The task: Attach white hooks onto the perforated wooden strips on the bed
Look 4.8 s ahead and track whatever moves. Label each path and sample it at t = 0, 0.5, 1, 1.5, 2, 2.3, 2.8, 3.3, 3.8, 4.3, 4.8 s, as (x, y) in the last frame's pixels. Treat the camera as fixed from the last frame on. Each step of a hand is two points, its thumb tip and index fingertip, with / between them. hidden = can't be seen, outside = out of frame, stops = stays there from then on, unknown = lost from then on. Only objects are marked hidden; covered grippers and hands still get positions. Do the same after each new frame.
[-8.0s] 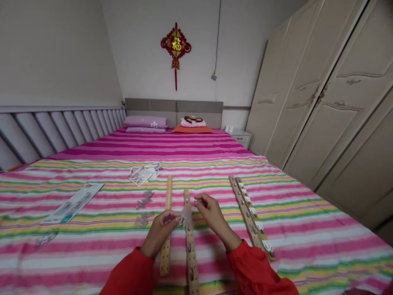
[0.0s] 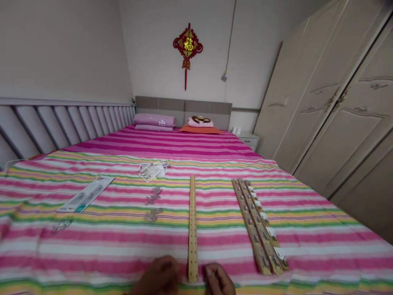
clear adhesive hook: (150, 217) (150, 217) (148, 218) (162, 220) (193, 252) (200, 286) outside (205, 261) (197, 265) (193, 266) (193, 265)
left hand: (176, 256)/(171, 263) (145, 214)/(147, 214) (144, 217)/(142, 217) (155, 221)/(154, 217) (178, 250)/(181, 250) (186, 276)/(190, 278) outside (177, 241)/(177, 238) (190, 250)/(189, 261) (194, 248)/(189, 261) (194, 249)/(187, 263)

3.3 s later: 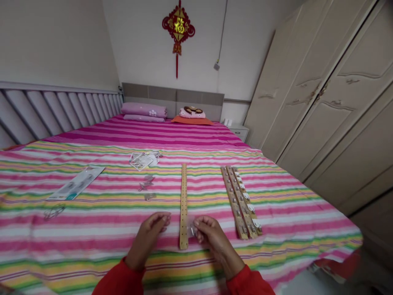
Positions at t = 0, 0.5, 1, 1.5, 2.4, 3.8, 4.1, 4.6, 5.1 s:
clear adhesive hook: (193, 230) (187, 236) (184, 237) (184, 236) (183, 240) stops
clear adhesive hook: (150, 197) (150, 197) (150, 197) (150, 197) (150, 197) (153, 194) (176, 206) (183, 221) (184, 222)
left hand: (168, 216)/(169, 216) (181, 225)/(181, 235) (185, 223)/(180, 235) (185, 224)/(179, 236) (185, 223)/(179, 237) (152, 194)/(150, 196) (174, 206)/(171, 207) (178, 219)/(179, 222) (181, 217)/(183, 220)
right hand: (195, 220)/(197, 225) (188, 227)/(190, 233) (186, 225)/(191, 233) (185, 226)/(191, 232) (184, 235)/(188, 249) (203, 228)/(202, 236) (194, 216)/(192, 218) (182, 229)/(183, 204) (184, 224)/(183, 226)

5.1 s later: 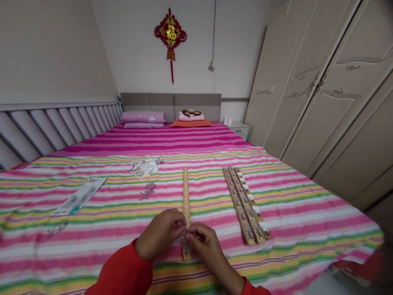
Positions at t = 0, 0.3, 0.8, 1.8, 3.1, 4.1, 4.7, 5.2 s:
clear adhesive hook: (185, 232) (189, 224) (187, 223) (186, 226) stops
clear adhesive hook: (144, 196) (144, 196) (144, 196) (144, 196) (144, 196) (143, 195) (144, 195) (173, 210)
left hand: (181, 227)/(184, 230) (183, 214)/(182, 214) (186, 217)/(185, 217) (187, 218)/(183, 219) (155, 201)/(155, 202) (136, 200)/(139, 197) (143, 199)/(140, 199) (173, 214)/(169, 215)
right hand: (185, 234)/(185, 236) (193, 225)/(191, 229) (189, 223)/(192, 227) (190, 226)/(193, 229) (192, 223)/(198, 229) (193, 223)/(198, 230) (193, 224)/(198, 230) (195, 221)/(197, 224)

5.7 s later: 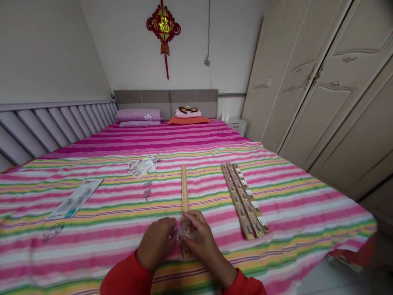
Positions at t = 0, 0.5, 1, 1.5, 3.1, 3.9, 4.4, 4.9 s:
clear adhesive hook: (182, 230) (184, 227) (186, 214) (185, 209) stops
clear adhesive hook: (147, 193) (147, 193) (147, 193) (147, 193) (147, 193) (145, 193) (145, 199) (148, 202)
left hand: (172, 233)/(172, 237) (175, 225)/(180, 224) (184, 208)/(183, 206) (185, 203)/(182, 203) (183, 200)/(178, 205) (142, 197)/(142, 196) (146, 201)/(143, 204) (146, 201)/(142, 204)
right hand: (184, 235)/(181, 213) (188, 226)/(184, 227) (189, 213)/(191, 214) (187, 207)/(190, 209) unknown

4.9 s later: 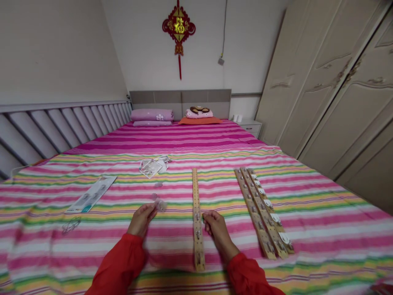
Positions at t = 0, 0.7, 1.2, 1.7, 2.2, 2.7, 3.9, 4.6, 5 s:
clear adhesive hook: (160, 205) (192, 205) (197, 210) (200, 211) (198, 198) (197, 200) stops
left hand: (157, 203)/(154, 206) (189, 210)/(187, 207) (199, 215)/(201, 213) (197, 206)/(197, 205) (197, 196)/(194, 197) (196, 198)/(194, 200) (195, 196)/(189, 199) (169, 195)/(167, 196) (157, 197)/(160, 198)
right hand: (204, 213)/(206, 218) (199, 215)/(201, 215) (203, 215)/(200, 216) (203, 207)/(205, 211) (200, 200)/(201, 201) (200, 201)/(201, 202) (199, 203)/(202, 199) (202, 200)/(203, 201) (203, 201)/(203, 202)

